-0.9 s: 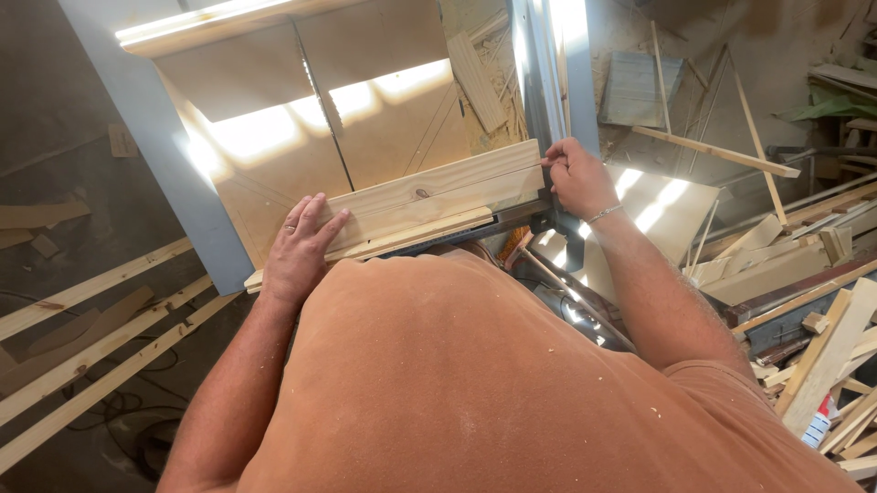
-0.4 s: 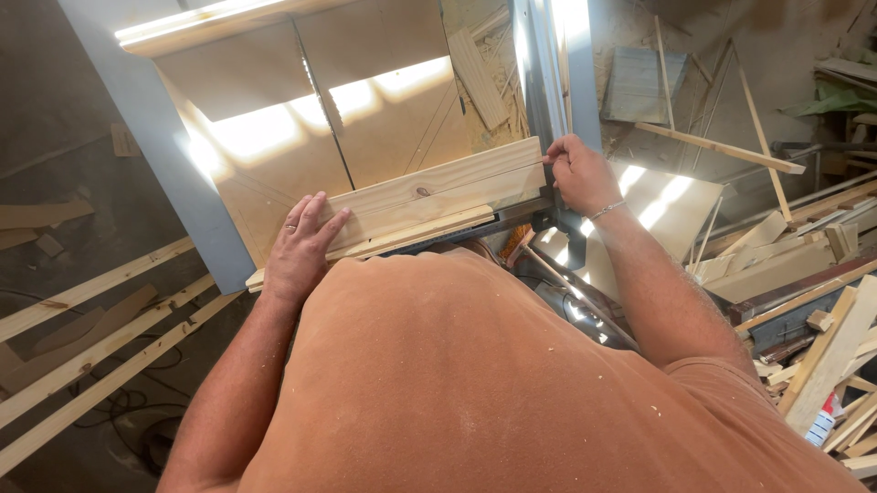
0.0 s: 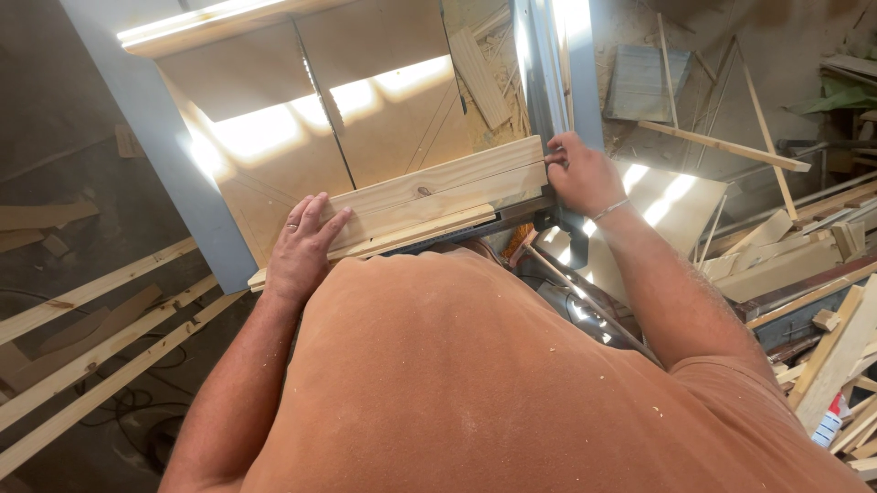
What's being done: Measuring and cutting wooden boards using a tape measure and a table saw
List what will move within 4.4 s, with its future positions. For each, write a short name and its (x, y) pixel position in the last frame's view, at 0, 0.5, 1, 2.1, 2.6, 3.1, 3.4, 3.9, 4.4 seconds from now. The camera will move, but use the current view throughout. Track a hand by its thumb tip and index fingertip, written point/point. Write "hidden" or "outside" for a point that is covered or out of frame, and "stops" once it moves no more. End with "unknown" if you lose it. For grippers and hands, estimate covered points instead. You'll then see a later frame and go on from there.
pair of pine boards: (423, 199) (419, 200) (415, 197) (401, 206) (410, 204) (409, 205) (421, 203) (401, 159) (391, 163)
wooden crosscut sled: (329, 129) (329, 129) (329, 129) (329, 129) (329, 129) (329, 129) (336, 139) (326, 98) (315, 86)
left hand: (338, 251)/(345, 216) (333, 243)/(345, 213) (339, 255)/(343, 212) (338, 270)/(343, 217) (341, 271)/(345, 218) (342, 271)/(344, 218) (345, 271)/(345, 220) (325, 225)/(324, 171) (327, 228)/(324, 174)
right hand: (554, 168)/(551, 150) (522, 192)/(504, 139) (495, 224)/(482, 150) (451, 214)/(434, 170) (493, 207)/(476, 155) (486, 213)/(463, 159) (414, 250)/(377, 193) (396, 205)/(358, 139) (393, 206)/(350, 159)

